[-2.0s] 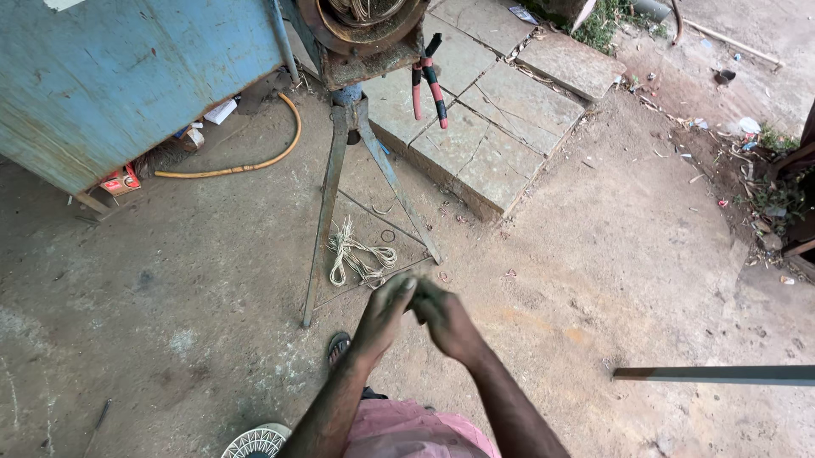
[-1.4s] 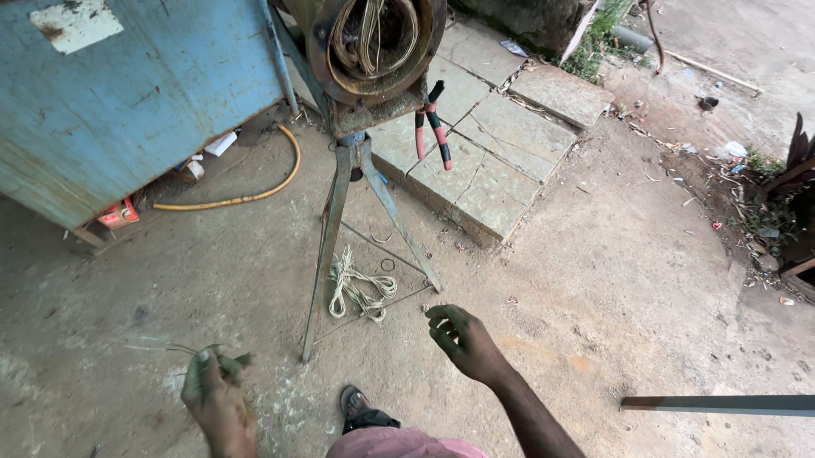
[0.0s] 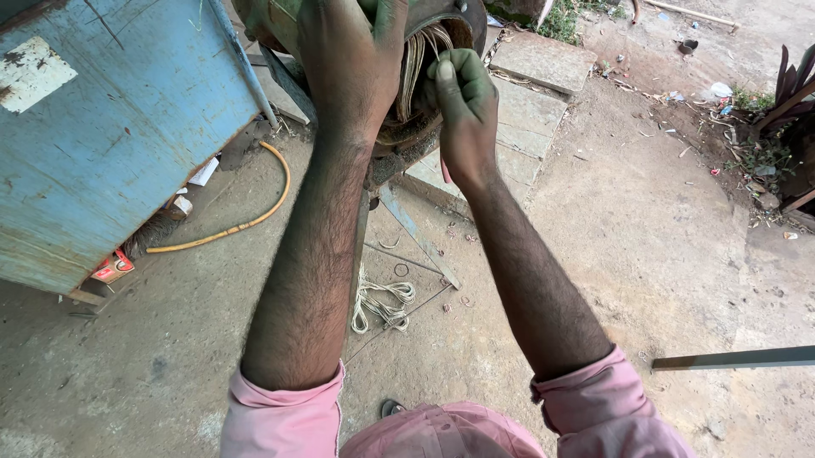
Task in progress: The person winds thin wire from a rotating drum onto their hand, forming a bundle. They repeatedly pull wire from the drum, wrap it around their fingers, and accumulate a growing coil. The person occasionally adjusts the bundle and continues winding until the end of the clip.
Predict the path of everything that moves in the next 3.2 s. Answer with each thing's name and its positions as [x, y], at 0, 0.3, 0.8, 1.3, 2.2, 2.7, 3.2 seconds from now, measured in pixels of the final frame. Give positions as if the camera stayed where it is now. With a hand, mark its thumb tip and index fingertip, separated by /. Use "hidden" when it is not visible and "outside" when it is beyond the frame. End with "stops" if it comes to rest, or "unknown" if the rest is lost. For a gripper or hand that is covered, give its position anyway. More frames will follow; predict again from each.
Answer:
bundle of thin wire: hidden hidden hidden hidden [334, 325] [131, 300] hidden
thin winding wire strands: [427, 53] [425, 56] [412, 84] [599, 245] [398, 84] [398, 84] [372, 78]
left hand: outside [451, 17]/outside unknown
right hand: [441, 62]/[434, 83] [432, 62]/[426, 94] [430, 107]/[433, 141] [600, 257]/[595, 286] [365, 365]/[361, 339] [417, 172]/[420, 161] [371, 83]/[370, 92]

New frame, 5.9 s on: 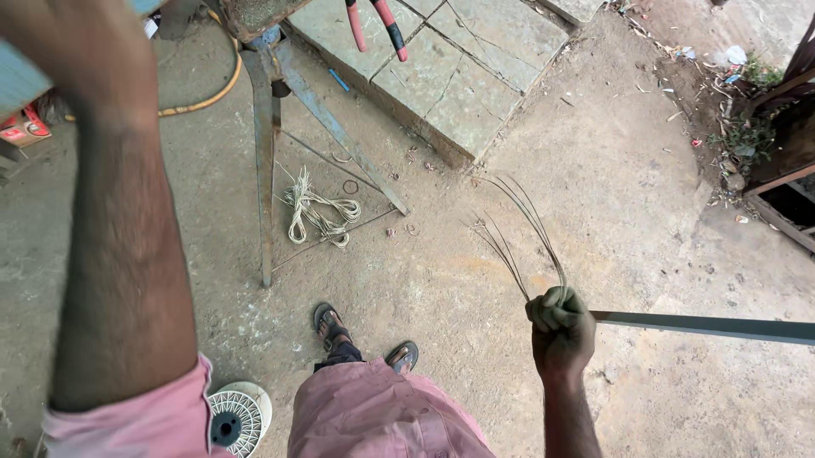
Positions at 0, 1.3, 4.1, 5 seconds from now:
bundle of thin wire: hidden outside hidden [260, 222]
thin winding wire strands: [541, 274] outside [549, 205] outside
right hand: [557, 306]/[548, 300] outside [566, 249]/[544, 265] [263, 236]/[265, 220]

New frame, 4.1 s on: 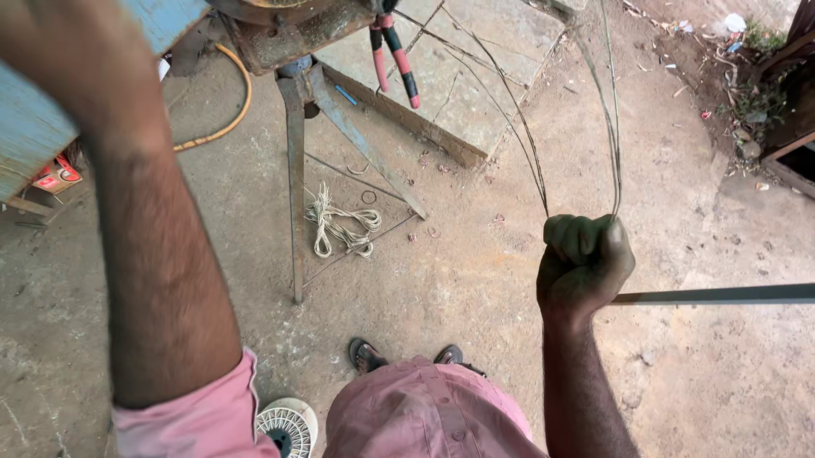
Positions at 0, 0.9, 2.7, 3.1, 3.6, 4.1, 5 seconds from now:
bundle of thin wire: hidden [304, 238] outside [216, 209] [256, 242] [197, 202] [282, 213]
thin winding wire strands: [586, 191] outside [632, 147] outside outside outside [636, 149]
right hand: [611, 231]/[590, 250] [309, 252]/[309, 236] [651, 163]/[632, 180] [392, 214]/[382, 196] [264, 245]/[255, 231] outside [644, 158]/[632, 173]

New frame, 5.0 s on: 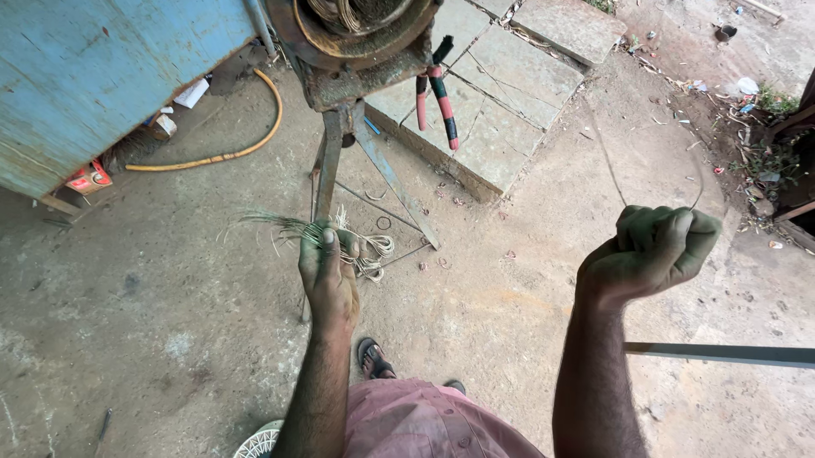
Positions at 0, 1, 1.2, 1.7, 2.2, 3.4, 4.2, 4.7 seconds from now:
bundle of thin wire: [312, 234] [280, 244] [286, 235] [288, 233] [320, 247] [290, 246] [306, 244] [315, 259]
thin winding wire strands: [660, 204] [365, 2] outside [436, 46] [659, 209] outside outside outside
left hand: [330, 234]/[336, 229] [292, 239]/[300, 236] [298, 230]/[307, 228] [303, 227]/[310, 225] [337, 245]/[342, 244] [297, 233]/[287, 221] [320, 233]/[315, 221] [331, 249]/[322, 233]
right hand: [667, 212]/[654, 225] [390, 64]/[392, 46] outside [464, 84]/[452, 98] [671, 224]/[654, 232] [378, 15]/[380, 6] outside outside/[391, 15]

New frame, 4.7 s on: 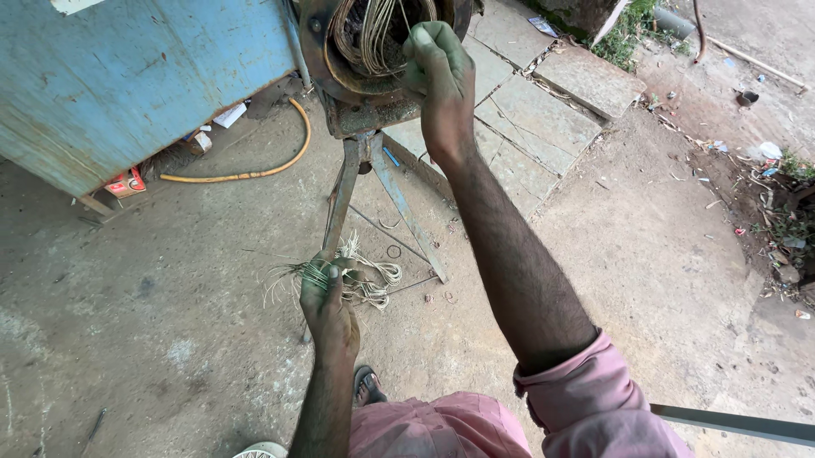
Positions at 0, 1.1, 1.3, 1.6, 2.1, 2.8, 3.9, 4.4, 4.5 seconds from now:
bundle of thin wire: [321, 276] [336, 266] [353, 262] [348, 270] [296, 275] [278, 258] hidden hidden hidden
thin winding wire strands: [397, 38] [709, 263] [574, 164] [374, 19] [374, 19] [379, 19] [367, 70] [395, 136] [401, 150]
left hand: [337, 268]/[331, 252] [349, 260]/[344, 255] [364, 259]/[361, 251] [352, 265]/[353, 246] [299, 267]/[303, 253] [288, 248]/[284, 239] [314, 241]/[309, 232] unknown
right hand: [422, 46]/[413, 61] [631, 297]/[619, 289] [522, 274]/[514, 258] [384, 278]/[382, 254] [325, 270]/[313, 254] [405, 69]/[411, 65] [355, 101]/[346, 98] [348, 169]/[353, 148] [373, 194]/[371, 199]

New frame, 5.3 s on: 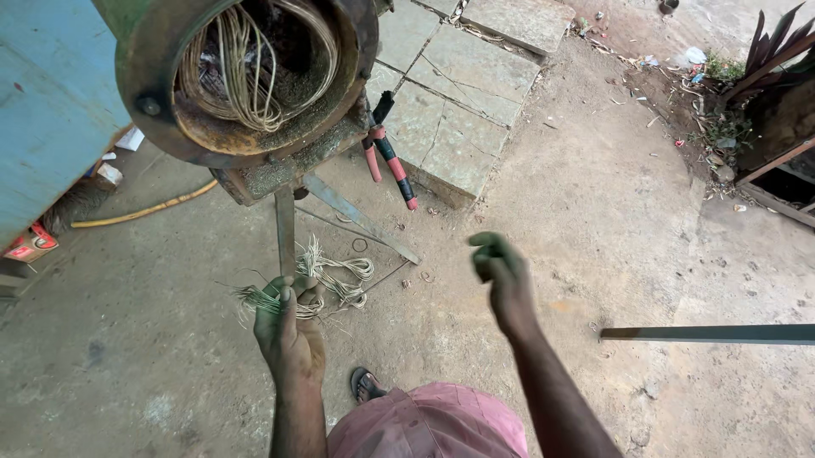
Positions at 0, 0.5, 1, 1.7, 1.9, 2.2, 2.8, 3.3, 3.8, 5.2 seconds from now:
bundle of thin wire: [271, 302] [265, 318] [224, 323] [236, 341] [254, 331] [322, 329] [304, 332] [249, 327] [243, 317] [336, 355]
thin winding wire strands: [242, 70] [242, 70] [273, 63] [321, 139] [417, 262] [627, 295] [260, 67] [260, 67] [333, 25] [237, 56]
left hand: [287, 293]/[287, 282] [263, 311]/[276, 286] [217, 310]/[223, 302] [225, 327]/[230, 321] [251, 318]/[256, 313] [326, 317]/[326, 310] [307, 322]/[315, 303] [240, 316]/[244, 309] [236, 304]/[239, 298] [340, 347]/[347, 327]
right hand: [483, 258]/[469, 245] [290, 327]/[282, 309] [276, 106]/[293, 78] [361, 164]/[343, 179] [442, 263]/[435, 286] [632, 302]/[611, 323] [327, 332]/[316, 314] [347, 100]/[341, 86] [387, 22]/[370, 61] [370, 346]/[367, 327]

